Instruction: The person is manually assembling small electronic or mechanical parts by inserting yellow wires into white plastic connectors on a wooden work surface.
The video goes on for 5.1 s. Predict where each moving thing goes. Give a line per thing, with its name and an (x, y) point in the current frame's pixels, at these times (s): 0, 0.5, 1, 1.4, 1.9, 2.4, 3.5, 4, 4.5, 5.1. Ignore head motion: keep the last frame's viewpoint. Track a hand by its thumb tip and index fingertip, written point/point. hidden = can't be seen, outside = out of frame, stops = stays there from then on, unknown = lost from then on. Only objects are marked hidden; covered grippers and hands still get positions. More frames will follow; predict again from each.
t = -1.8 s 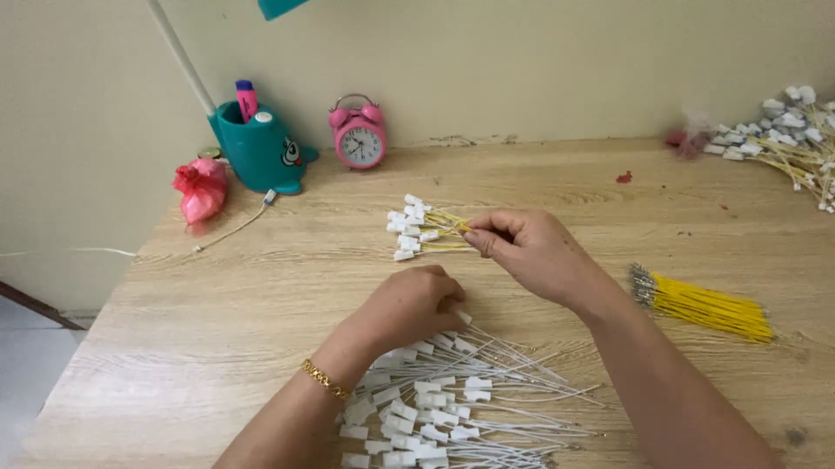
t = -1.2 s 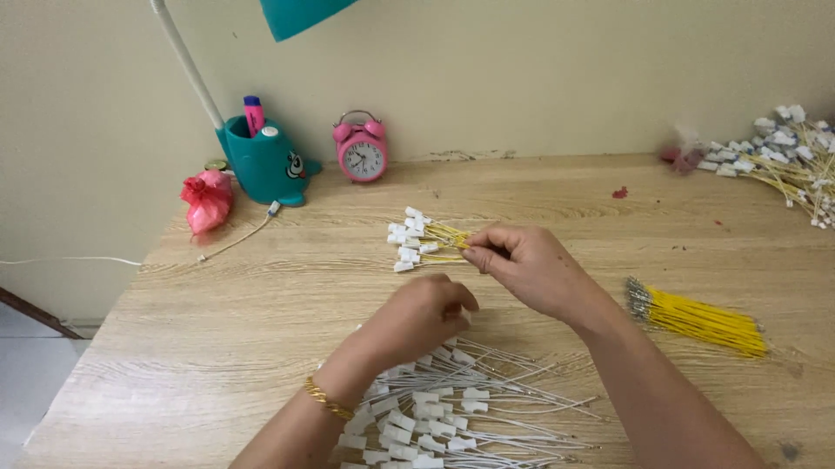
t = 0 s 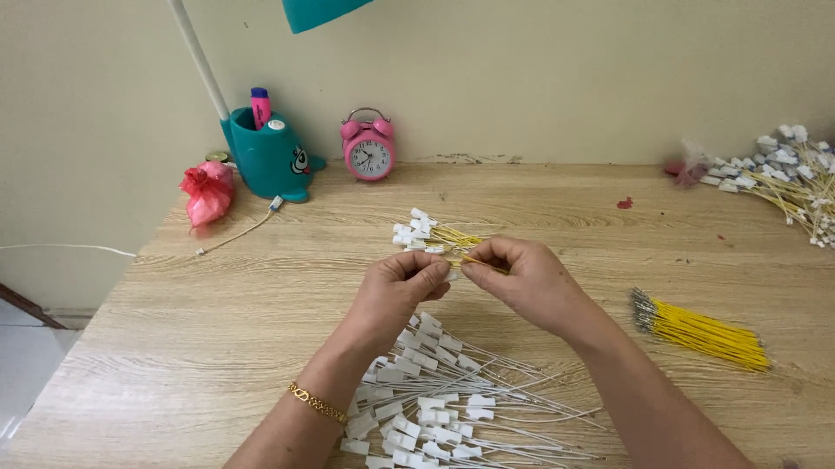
white connector with white wire: (451, 275) (442, 269) (441, 268) (445, 270) (449, 277) (450, 274) (411, 270) hidden hidden hidden
white connector with white wire: hidden hidden hidden hidden hidden hidden hidden hidden (446, 279) (432, 270)
small bunch of yellow wires: (470, 261) (477, 259) (479, 259) (477, 263) (476, 267) (472, 265) (475, 244) (460, 267) (460, 263) (475, 263)
left hand: (451, 264)/(451, 264) (438, 268)/(444, 257) (435, 268)/(440, 256) (438, 269)/(442, 259) (443, 274)/(447, 264) (445, 272)/(448, 265) (437, 334)/(437, 327) (449, 272)/(448, 265) (447, 268)/(448, 264) (426, 255)/(430, 260)
right hand: (467, 274)/(463, 269) (475, 272)/(473, 270) (476, 272)/(476, 276) (472, 274)/(475, 277) (469, 277)/(471, 279) (464, 277)/(460, 276) (482, 249)/(476, 248) (464, 277)/(457, 273) (467, 272)/(463, 269) (471, 274)/(472, 273)

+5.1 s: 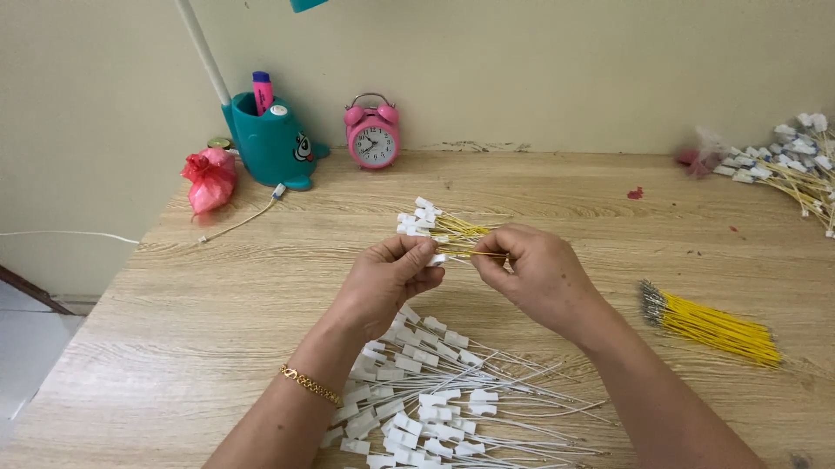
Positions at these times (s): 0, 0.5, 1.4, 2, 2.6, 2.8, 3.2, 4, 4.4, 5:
white connector with white wire: (436, 259) (435, 260) (440, 262) (446, 262) (451, 266) (451, 252) (419, 247) hidden hidden hidden
small bunch of yellow wires: (480, 253) (480, 256) (472, 264) (479, 259) (474, 260) (469, 248) (467, 251) (464, 257) stops
left hand: (430, 244)/(434, 249) (422, 236)/(435, 251) (430, 236)/(438, 251) (438, 242)/(451, 248) (446, 248)/(452, 255) (453, 233)/(451, 240) (429, 258)/(429, 236) (439, 272)/(436, 254) (433, 259)/(439, 246) (432, 260)/(440, 249)
right hand: (476, 263)/(477, 262) (473, 263)/(475, 261) (460, 268)/(463, 268) (469, 268)/(470, 266) (463, 266)/(471, 266) (472, 259)/(470, 260) (499, 223)/(487, 217) (472, 267)/(466, 265) stops

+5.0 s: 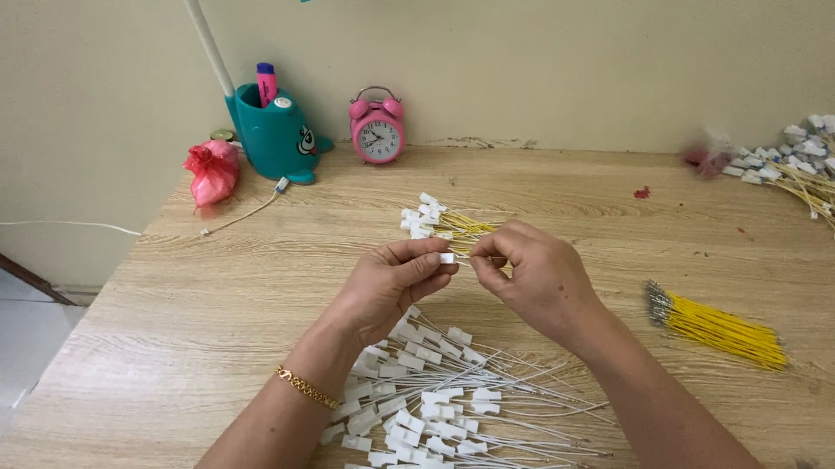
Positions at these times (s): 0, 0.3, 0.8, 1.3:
white connector with white wire: (446, 258) (451, 262) (452, 262) (421, 221)
left hand: (437, 257)/(444, 246) (442, 259)/(448, 249) (445, 260)/(447, 251) (424, 229)/(421, 211)
right hand: (476, 260)/(476, 262) (472, 261)/(473, 264) (464, 260)/(463, 261) (680, 284)/(685, 279)

